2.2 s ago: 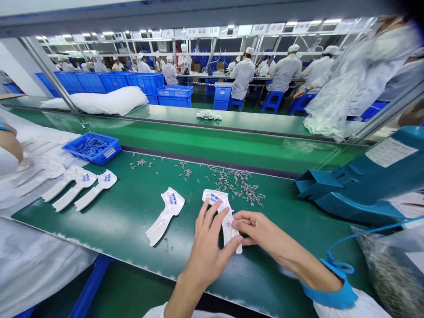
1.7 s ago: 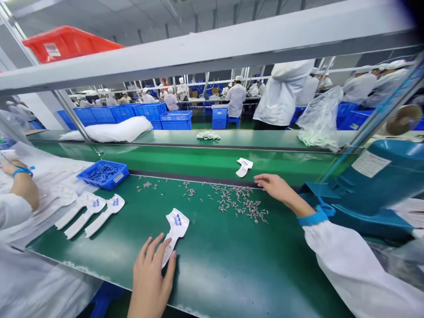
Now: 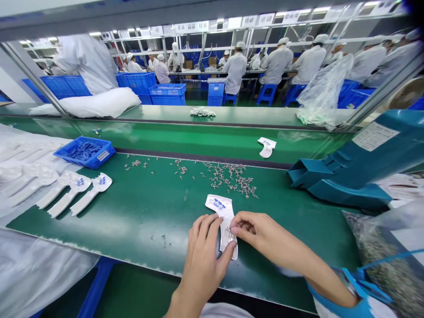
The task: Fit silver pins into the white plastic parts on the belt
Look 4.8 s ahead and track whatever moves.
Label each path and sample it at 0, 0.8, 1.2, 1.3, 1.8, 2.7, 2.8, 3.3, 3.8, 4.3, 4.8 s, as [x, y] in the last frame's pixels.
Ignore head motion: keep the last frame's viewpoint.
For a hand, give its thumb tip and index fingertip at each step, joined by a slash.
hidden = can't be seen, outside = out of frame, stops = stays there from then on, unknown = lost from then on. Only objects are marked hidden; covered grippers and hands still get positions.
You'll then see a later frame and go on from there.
white plastic shell with blue pieces: [225, 219] [223, 218] [225, 221] [225, 221] [226, 221] [223, 219] [224, 219] [222, 219] [216, 217] [219, 214] [239, 156]
small silver pin: hidden hidden hidden hidden [257, 192] [229, 230] [235, 230] [230, 231] hidden hidden hidden
left hand: [229, 243]/[226, 221] [231, 247]/[225, 222] [231, 246]/[224, 222] [231, 246]/[224, 222] [230, 245]/[224, 222] [227, 243]/[227, 234] [233, 248]/[227, 227] [235, 252]/[228, 230] [230, 244]/[224, 225] [231, 245]/[224, 223] [165, 219]/[163, 203]
right hand: [229, 229]/[230, 236] [232, 228]/[232, 229] [263, 191]/[252, 187] [261, 191]/[254, 189] [261, 192]/[255, 193] [230, 230]/[231, 236] [235, 228]/[234, 233] [232, 228]/[233, 234] [226, 223]/[228, 217] [222, 226]/[222, 227] [237, 160]/[235, 162]

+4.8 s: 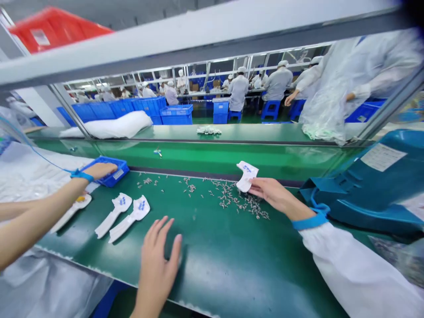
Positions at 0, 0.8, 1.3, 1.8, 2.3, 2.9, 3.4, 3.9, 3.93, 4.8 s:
white plastic shell with blue pieces: [246, 176] [346, 174] stops
white plastic shell with blue pieces: [132, 217] [162, 221] [240, 246] [247, 250] [250, 254] [256, 261] stops
white plastic shell with blue pieces: [116, 212] [145, 213] [213, 229] [215, 230] [216, 229] [216, 229] [216, 229] [216, 229] [216, 229] [214, 223]
small silver pin: hidden hidden hidden hidden [261, 213] [258, 219] [268, 226] [270, 218] [270, 218] [256, 231]
left hand: [176, 239]/[173, 222] [159, 231]/[149, 218] [236, 275]/[237, 250] [239, 271]/[247, 259] [246, 248]/[252, 241] [259, 225]/[261, 219] [263, 227]/[266, 227] [267, 217]/[273, 227] [267, 217]/[274, 228] [231, 243]/[233, 229]
right hand: [245, 178]/[244, 180] [269, 213]/[260, 206] [268, 208]/[264, 210] [268, 212]/[261, 209] [263, 214]/[262, 213] [261, 224]/[258, 219] [269, 222]/[271, 227] [274, 215]/[271, 219] [274, 214]/[271, 218] [257, 234]/[258, 240]

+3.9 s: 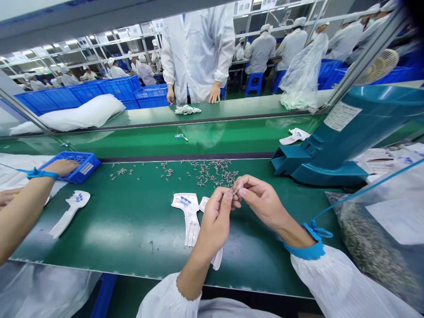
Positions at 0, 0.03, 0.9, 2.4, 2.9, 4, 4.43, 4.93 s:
white plastic shell with blue pieces: [213, 232] [213, 232] [213, 232] [196, 232] [190, 229] [188, 230] stops
white plastic shell with blue pieces: [189, 214] [189, 214] [186, 205] [173, 210] stops
small silver pin: [235, 192] [236, 192] [227, 206] hidden hidden hidden hidden hidden
left hand: [232, 192]/[239, 200] [232, 191]/[239, 201] [203, 220]/[206, 207] [221, 264]/[214, 231] [217, 256]/[207, 229] [220, 255]/[210, 228] stops
right hand: [237, 188]/[237, 192] [237, 188]/[238, 192] [228, 208]/[229, 213] [215, 215]/[215, 219] [211, 195]/[209, 196] [212, 234]/[218, 244] [215, 233]/[219, 245] [213, 232]/[215, 230]

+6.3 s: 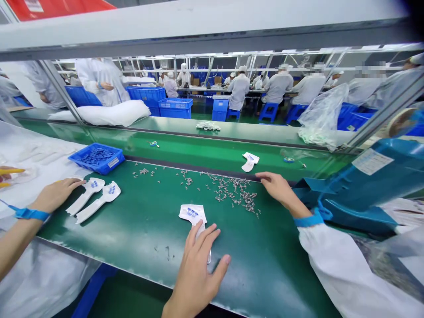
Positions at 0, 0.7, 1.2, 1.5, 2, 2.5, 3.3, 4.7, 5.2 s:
white plastic shell with blue pieces: [196, 219] [199, 218] [201, 217] [213, 227] [211, 229] [210, 231] [208, 227] [221, 232] [220, 232]
small silver pin: hidden hidden [257, 195] [230, 238] [218, 245] [219, 240] hidden hidden hidden
left hand: [223, 257]/[221, 233] [225, 257]/[225, 237] [225, 257]/[227, 238] [224, 255]/[226, 244] [218, 251]/[221, 252] [211, 245]/[212, 234] [226, 253]/[213, 224] [222, 253]/[227, 251] [227, 257]/[227, 244]
right hand: [259, 179]/[252, 177] [263, 196]/[258, 196] [259, 194]/[258, 195] [232, 235]/[232, 243] [219, 243]/[218, 251] [220, 239]/[220, 247] [218, 234]/[216, 231] [224, 246]/[227, 248] [229, 245]/[230, 255]

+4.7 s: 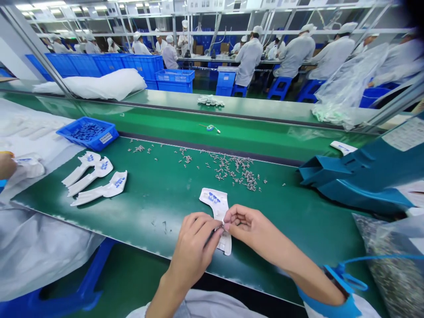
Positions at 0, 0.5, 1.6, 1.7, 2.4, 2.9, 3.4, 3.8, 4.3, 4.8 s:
white plastic shell with blue pieces: [219, 210] [218, 210] [212, 208] [212, 210] [235, 127] [324, 133] stops
white plastic shell with blue pieces: [107, 190] [107, 190] [107, 190] [107, 190] [107, 190] [135, 197] [226, 209] [230, 210] [229, 219] [227, 215]
small silver pin: hidden hidden hidden hidden hidden hidden hidden [260, 177] [242, 189] [244, 195]
left hand: [219, 230]/[224, 228] [223, 233]/[225, 221] [228, 237]/[222, 212] [226, 237]/[221, 211] [142, 200]/[137, 189] [143, 208]/[146, 199] [237, 246]/[244, 229] [233, 221]/[242, 212] [239, 191]/[241, 190] [216, 215]/[222, 199]
right hand: [221, 223]/[224, 225] [227, 223]/[226, 232] [222, 218]/[224, 210] [219, 218]/[219, 216] [229, 145]/[227, 148] [280, 185]/[270, 178] [274, 181]/[266, 177] [263, 178]/[259, 180] [243, 190]/[240, 191] [246, 194]/[244, 195]

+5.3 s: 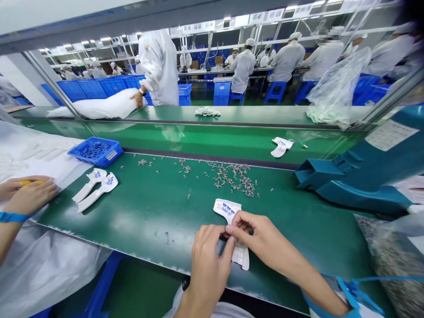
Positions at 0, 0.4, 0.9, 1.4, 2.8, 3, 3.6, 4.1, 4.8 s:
white plastic shell with blue pieces: [233, 223] [234, 225] [233, 223] [235, 223] [232, 223] [233, 224] [233, 221] [232, 201] [255, 143]
white plastic shell with blue pieces: [101, 189] [101, 189] [101, 189] [101, 189] [101, 189] [101, 189] [101, 189] [101, 189] [183, 218]
small silver pin: [226, 230] [239, 233] hidden hidden hidden hidden hidden hidden hidden
left hand: [229, 236]/[233, 238] [243, 250]/[235, 222] [244, 255]/[237, 224] [240, 251]/[236, 222] [231, 243]/[236, 246] [237, 247]/[237, 232] [241, 251]/[237, 225] [216, 234]/[213, 210] [182, 235]/[185, 226]
right hand: [227, 226]/[233, 238] [236, 230]/[240, 240] [240, 234]/[244, 237] [275, 194]/[270, 187] [233, 237]/[232, 240] [239, 234]/[241, 242] [241, 233]/[242, 230] [231, 207]/[231, 210] [259, 184]/[255, 184]

